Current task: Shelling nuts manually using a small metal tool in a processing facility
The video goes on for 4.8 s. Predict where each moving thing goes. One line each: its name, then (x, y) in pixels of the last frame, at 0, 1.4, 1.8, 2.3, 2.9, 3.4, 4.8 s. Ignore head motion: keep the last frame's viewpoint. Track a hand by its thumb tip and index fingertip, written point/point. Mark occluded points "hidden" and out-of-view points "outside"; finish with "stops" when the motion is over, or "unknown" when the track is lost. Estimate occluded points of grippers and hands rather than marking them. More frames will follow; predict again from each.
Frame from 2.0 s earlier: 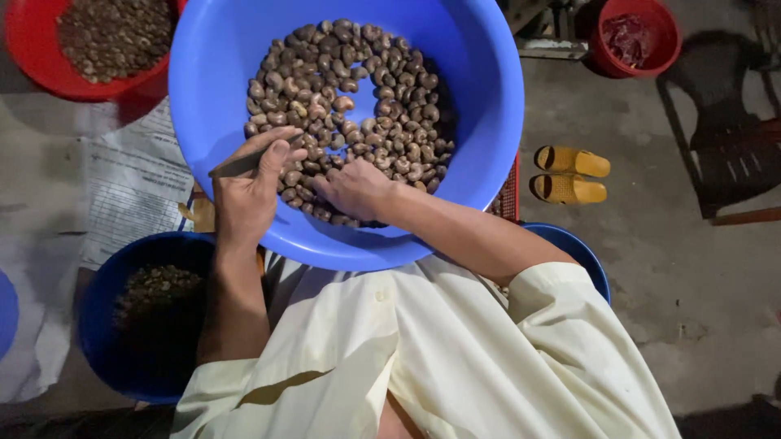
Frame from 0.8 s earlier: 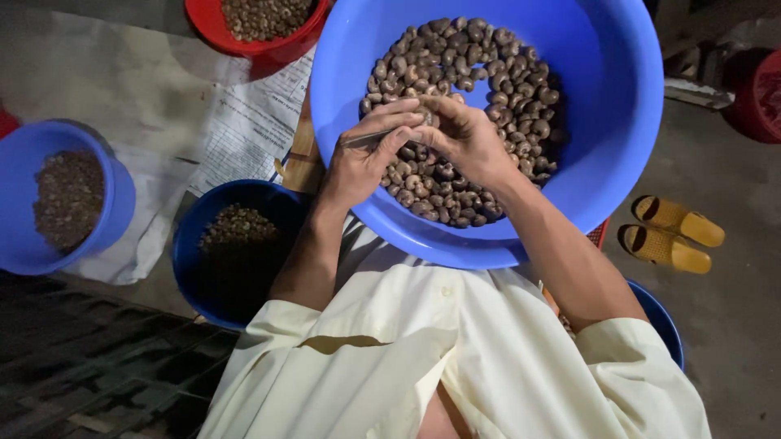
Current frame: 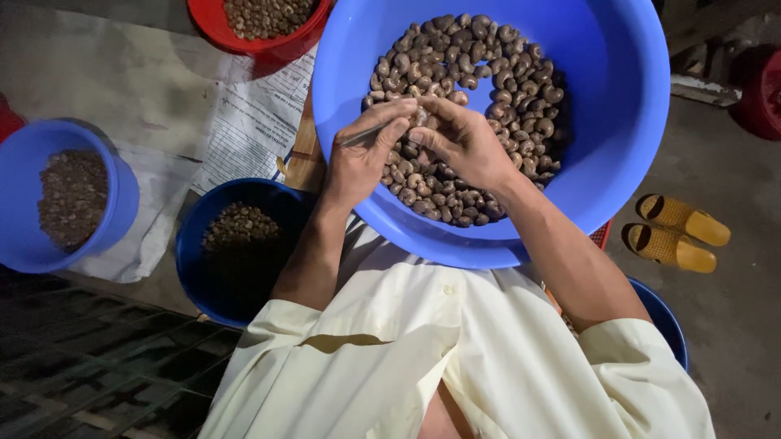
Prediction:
brown cashew nut: (422, 116) (430, 110) (425, 115) (422, 117) (719, 199) hidden hidden
right hand: (412, 134)/(408, 100) (412, 133)/(426, 102) (419, 129)/(433, 117) (417, 127)/(424, 137) (717, 207)/(704, 206) (682, 301)/(651, 291) (458, 143)/(459, 129)

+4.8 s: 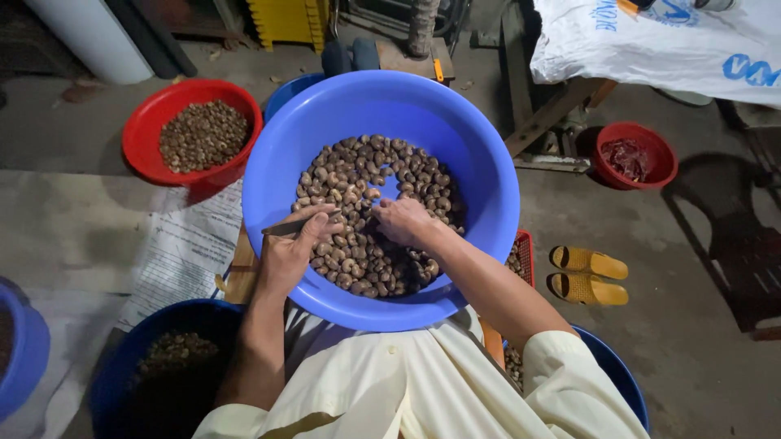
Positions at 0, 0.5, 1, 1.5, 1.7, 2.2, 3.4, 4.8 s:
left hand: (322, 214)/(336, 208) (322, 213)/(335, 206) (311, 210)/(323, 201) (315, 214)/(325, 203) (312, 212)/(324, 202) (307, 213)/(319, 202) (319, 215)/(327, 205) (318, 215)/(329, 202)
right hand: (381, 226)/(380, 216) (368, 237)/(366, 222) (337, 207)/(341, 201) (335, 205)/(324, 199) (338, 205)/(325, 194) (338, 213)/(322, 196) (335, 222)/(337, 202) (330, 224)/(332, 204)

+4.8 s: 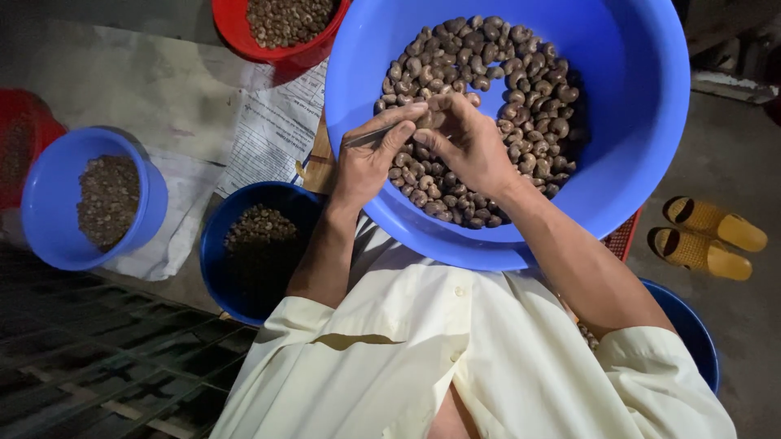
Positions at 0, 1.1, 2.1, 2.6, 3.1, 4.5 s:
brown cashew nut: (430, 118) (549, 106) hidden hidden hidden hidden
left hand: (406, 121)/(422, 107) (408, 124)/(422, 117) (414, 131)/(426, 122) (415, 136)/(429, 131) (411, 131)/(426, 121) (415, 141)/(430, 129)
right hand: (417, 134)/(424, 109) (545, 113)/(565, 99) (716, 192)/(732, 179) (500, 179)/(498, 158) (438, 139)/(435, 128) (424, 141)/(444, 129)

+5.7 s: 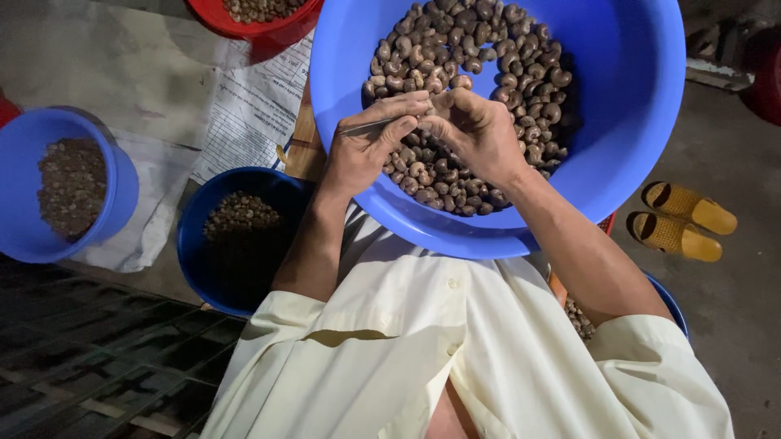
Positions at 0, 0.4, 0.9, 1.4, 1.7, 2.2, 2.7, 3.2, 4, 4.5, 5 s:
brown cashew nut: (438, 107) (439, 112) (440, 105) (491, 93) (707, 185) hidden hidden hidden hidden hidden hidden
right hand: (424, 122)/(436, 117) (422, 123)/(424, 108) (427, 123)/(438, 112) (482, 98)/(496, 95) (707, 188)/(705, 193) (616, 289)/(617, 291) (584, 131)/(585, 114) (498, 137)/(504, 127) (420, 115)/(422, 84) (416, 122)/(422, 98) (419, 120)/(422, 98)

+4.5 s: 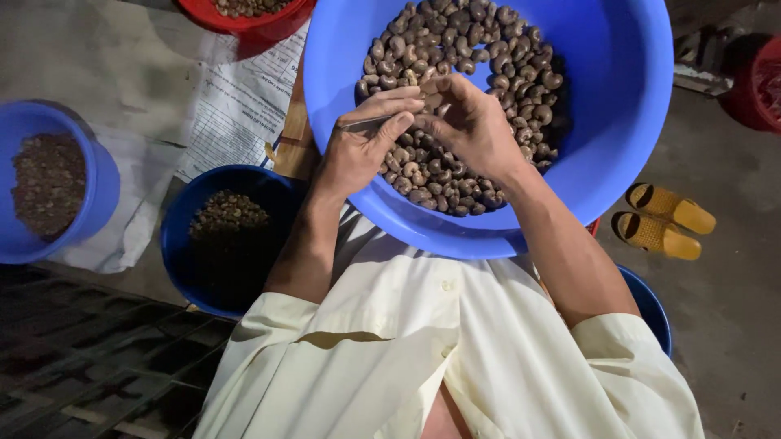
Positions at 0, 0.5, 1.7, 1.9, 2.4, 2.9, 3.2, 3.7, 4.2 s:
brown cashew nut: (430, 100) (423, 101) (427, 104) (426, 99) (432, 96) (443, 103) (697, 142) hidden hidden
left hand: (408, 116)/(421, 106) (409, 119)/(420, 105) (408, 116)/(421, 104) (406, 110)/(418, 98) (410, 107)/(423, 98) (400, 101)/(411, 94) (403, 106)/(418, 101) (411, 115)/(423, 108) (413, 115)/(424, 109)
right hand: (414, 120)/(420, 96) (417, 118)/(420, 96) (416, 120)/(419, 99) (422, 114)/(421, 89) (420, 118)/(429, 97) (451, 114)/(438, 97) (690, 155)/(709, 136) (605, 286)/(612, 285) (599, 134)/(593, 121)

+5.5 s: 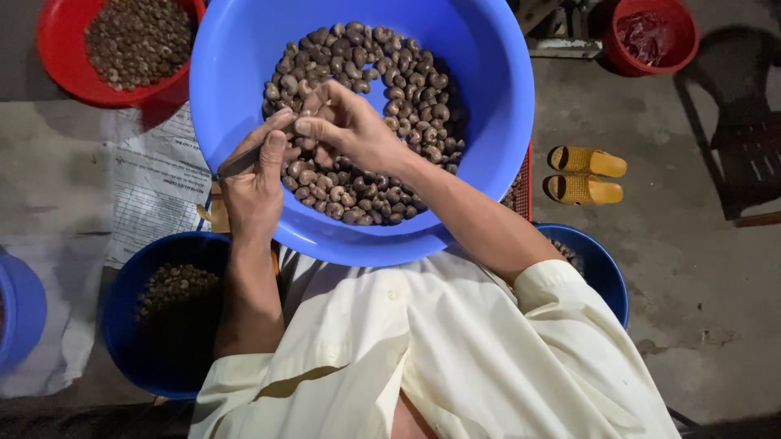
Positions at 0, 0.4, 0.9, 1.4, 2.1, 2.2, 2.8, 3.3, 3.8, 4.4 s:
brown cashew nut: (299, 119) (300, 120) (298, 123) (300, 123) (295, 125) (296, 124) (305, 124) (311, 123) (313, 127) (311, 131)
left hand: (277, 134)/(289, 118) (279, 136)/(291, 121) (275, 140)/(283, 120) (278, 141)/(290, 123) (266, 140)/(280, 120) (273, 140)/(284, 123) (292, 147)/(302, 130) (292, 146)/(302, 129) (285, 145)/(300, 128) (280, 141)/(295, 128)
right hand: (301, 124)/(307, 118) (302, 126)/(313, 119) (302, 131)/(303, 121) (305, 132)/(302, 122) (303, 135)/(299, 122) (305, 131)/(294, 112) (303, 135)/(289, 111) (313, 128)/(287, 119) (313, 129)/(293, 130) (310, 129)/(294, 133)

